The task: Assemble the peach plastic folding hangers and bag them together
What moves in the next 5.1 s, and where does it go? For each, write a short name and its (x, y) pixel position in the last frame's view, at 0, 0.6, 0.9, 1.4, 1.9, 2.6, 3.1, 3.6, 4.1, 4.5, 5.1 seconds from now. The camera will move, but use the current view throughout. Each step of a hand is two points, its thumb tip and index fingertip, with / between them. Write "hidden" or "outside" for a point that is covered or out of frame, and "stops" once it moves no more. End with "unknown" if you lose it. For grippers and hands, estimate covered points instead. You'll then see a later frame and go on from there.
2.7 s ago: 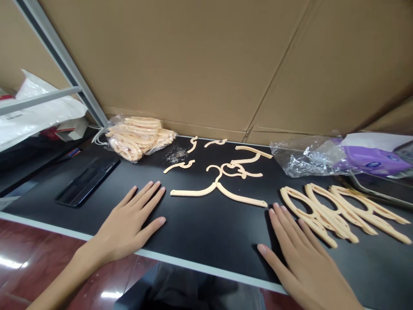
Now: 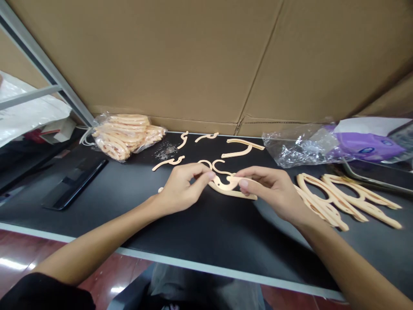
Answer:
peach folding hanger body with hook: (210, 183) (210, 183) (205, 178) (186, 170) (180, 170) (180, 170) (183, 169) (183, 169) (183, 171) stops
peach notched hanger end piece: (231, 183) (275, 161) (274, 162) (268, 165) (259, 171) (258, 175) (251, 172) (250, 171) (251, 173) (251, 174) (254, 175)
left hand: (213, 173)/(212, 184) (249, 178)/(244, 179) (246, 201)/(241, 199) (225, 181)/(233, 177) (222, 177)/(229, 176) (223, 180)/(224, 183) (226, 181)/(226, 186) (227, 182)/(227, 188) (228, 183)/(228, 189) (228, 184)/(226, 189) (226, 184)/(224, 190)
right hand: (236, 182)/(234, 183) (257, 163)/(258, 170) (257, 163)/(255, 173) (254, 167)/(249, 171) (242, 175)/(240, 176) (238, 178)/(237, 181) (240, 177)/(241, 183) (239, 179)/(244, 184) (239, 179)/(246, 191) (237, 181)/(243, 191) (235, 186)/(239, 193)

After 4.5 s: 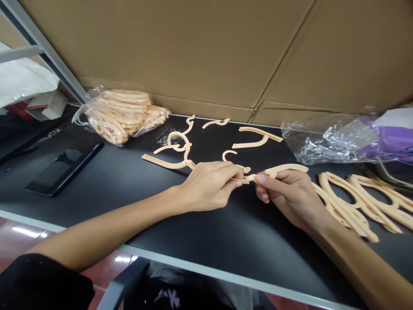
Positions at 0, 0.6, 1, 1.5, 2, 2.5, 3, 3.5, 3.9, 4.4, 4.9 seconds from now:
peach folding hanger body with hook: (187, 162) (188, 162) (187, 165) (184, 160) (182, 160) (183, 174) (188, 166) (197, 164) (199, 164) (203, 168) (204, 167)
peach notched hanger end piece: (273, 171) (274, 172) (275, 174) (277, 176) (276, 178) (270, 171) (267, 195) (267, 200) stops
peach notched hanger end piece: (170, 148) (170, 148) (170, 148) (170, 148) (170, 148) (170, 148) (170, 148) (170, 148) (170, 148) (170, 148) (182, 146)
left hand: (240, 180)/(237, 186) (238, 180)/(235, 187) (238, 180)/(236, 182) (241, 180)/(241, 181) (239, 177)/(238, 186) (246, 183)/(238, 194) (245, 191)/(241, 193) (249, 193)/(243, 190) (175, 163)/(176, 150) (165, 186)/(170, 183) (184, 149)/(188, 144)
right hand: (254, 179)/(259, 190) (249, 183)/(252, 191) (248, 182)/(255, 194) (249, 180)/(251, 191) (247, 181)/(248, 190) (286, 161)/(287, 162) (266, 184)/(291, 204) (262, 189)/(281, 203) (262, 168)/(258, 171) (246, 175)/(242, 169) (252, 169)/(248, 164)

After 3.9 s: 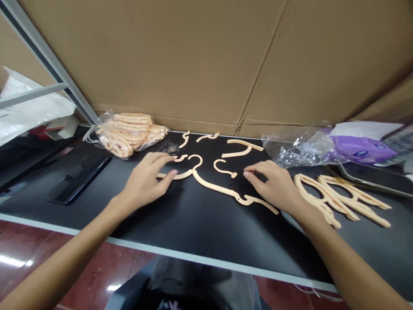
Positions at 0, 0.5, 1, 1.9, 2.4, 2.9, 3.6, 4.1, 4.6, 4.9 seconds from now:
peach folding hanger body with hook: (194, 171) (198, 175) (200, 175) (203, 174) (206, 175) (210, 174) stops
peach notched hanger end piece: (255, 201) (255, 201) (255, 201) (256, 201) (254, 202) (250, 203) (253, 203) (245, 181) stops
peach notched hanger end piece: (177, 158) (177, 158) (182, 156) (157, 182) (158, 188) (161, 188) (161, 190) (160, 192) stops
folded peach hanger: (283, 193) (283, 193) (283, 193) (283, 193) (283, 193) (283, 193) (283, 193) (244, 176) stops
left hand: (175, 170)/(176, 160) (167, 190)/(171, 188) (182, 159)/(185, 156) (153, 183)/(155, 182) (153, 187)/(158, 190) (152, 189)/(155, 191) (153, 190)/(159, 193) (152, 190)/(158, 194) stops
right hand: (246, 172)/(244, 175) (234, 179)/(231, 175) (238, 173)/(236, 169) (164, 191)/(162, 191) (165, 189)/(164, 191) (167, 189)/(164, 192) (166, 189)/(169, 194) (168, 189)/(168, 193) (168, 191)/(169, 194) (168, 191)/(168, 196)

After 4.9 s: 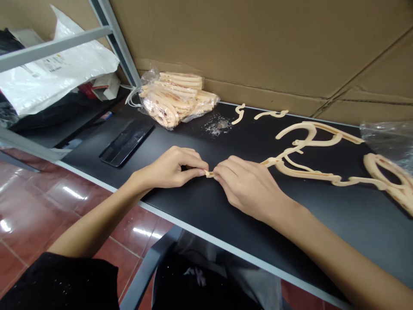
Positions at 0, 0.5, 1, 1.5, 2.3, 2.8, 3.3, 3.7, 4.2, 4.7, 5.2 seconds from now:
peach folding hanger body with hook: (277, 160) (277, 162) (275, 164) (274, 161) (255, 153) stops
peach notched hanger end piece: (359, 181) (356, 176) (363, 193) (368, 196) (341, 197) (331, 198) (347, 204) (347, 204) (347, 204) (347, 204) (343, 201)
peach notched hanger end piece: (206, 173) (207, 174) (208, 174) hidden hidden hidden (182, 153) (182, 153) (182, 153) (182, 153) (181, 141)
left hand: (206, 173)/(209, 178) (206, 172)/(209, 179) (206, 170)/(205, 179) (210, 172)/(209, 174) (203, 157)/(205, 159) (200, 154)/(202, 152) (164, 191)/(160, 161) (163, 190)/(168, 165) (166, 192)/(167, 165) (181, 189)/(183, 169) (242, 157)/(240, 158)
right hand: (221, 173)/(218, 179) (221, 176)/(215, 182) (219, 176)/(215, 182) (219, 172)/(214, 178) (311, 172)/(308, 162) (355, 218)/(347, 201) (356, 265)/(381, 229) (364, 269)/(383, 231) (372, 273)/(386, 233) (399, 243)/(390, 214) (361, 206)/(343, 201)

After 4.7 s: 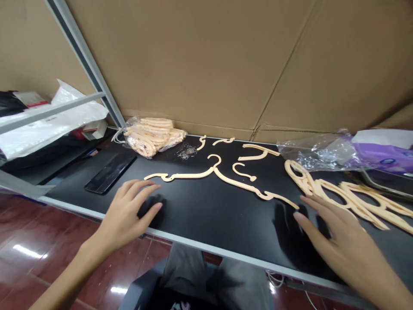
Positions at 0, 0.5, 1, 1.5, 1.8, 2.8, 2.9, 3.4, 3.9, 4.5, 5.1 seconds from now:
peach folding hanger body with hook: (214, 168) (213, 168) (213, 159) (213, 162) (217, 160) (227, 160) (227, 161) (229, 162) (212, 196) (223, 214) (224, 220)
peach notched hanger end piece: (275, 196) (271, 195) (296, 171) (268, 179) (252, 183) (263, 179) (264, 179) (263, 179) (251, 182) (236, 185) (234, 189)
peach notched hanger end piece: (159, 176) (160, 166) (156, 171) (155, 173) (159, 168) hidden hidden (185, 158) (196, 168) (216, 181) (222, 182)
left hand: (158, 202)/(159, 186) (204, 173)/(205, 174) (202, 171)/(204, 166) (203, 171)/(205, 167) (206, 171)/(207, 166) (204, 175)/(209, 172) (205, 177)/(211, 173) (193, 163)/(192, 159) (204, 162)/(200, 171) (226, 186)/(218, 190) (229, 190)/(217, 190)
right hand: (298, 215)/(296, 198) (277, 195)/(273, 195) (300, 166)/(297, 169) (228, 180)/(223, 175) (234, 182)/(229, 176) (246, 180)/(242, 174) (247, 180)/(243, 174) (246, 182)/(241, 176) (235, 207)/(229, 204) (242, 185)/(237, 169) (238, 182)/(235, 177)

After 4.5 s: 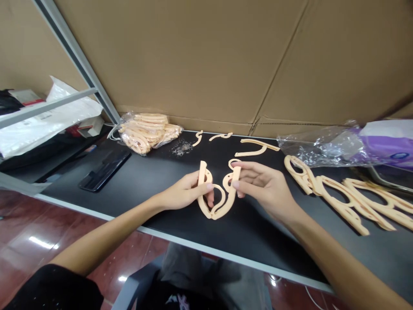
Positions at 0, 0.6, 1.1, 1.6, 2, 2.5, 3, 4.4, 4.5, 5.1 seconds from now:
peach folding hanger body with hook: (212, 214) (216, 220) (219, 221) (219, 221) (210, 220) (203, 203) (216, 206) (278, 180) stops
peach notched hanger end piece: (228, 183) (228, 187) (227, 190) (227, 191) (222, 190) (234, 209) (252, 223) (299, 194) stops
peach notched hanger end piece: (208, 179) (216, 181) (213, 186) (213, 188) (205, 186) (228, 188) hidden (289, 206) stops
peach hanger hook piece: (234, 162) (234, 162) (234, 162) (234, 162) (234, 162) (234, 162) (234, 162) (225, 171) (220, 175) (221, 174)
left hand: (217, 185)/(210, 189) (222, 188)/(210, 188) (210, 185)/(208, 174) (192, 207)/(198, 188) (191, 207)/(198, 188) (190, 206)/(201, 194) (190, 207)/(197, 191) (199, 172)/(202, 169) (203, 161)/(206, 157) (242, 151)/(247, 153)
right hand: (233, 184)/(230, 167) (231, 180)/(229, 175) (235, 183)/(231, 177) (254, 217)/(247, 197) (234, 200)/(219, 194) (232, 218)/(226, 203) (242, 231)/(239, 205) (228, 179)/(227, 183) (225, 182)/(222, 184) (224, 182)/(223, 189)

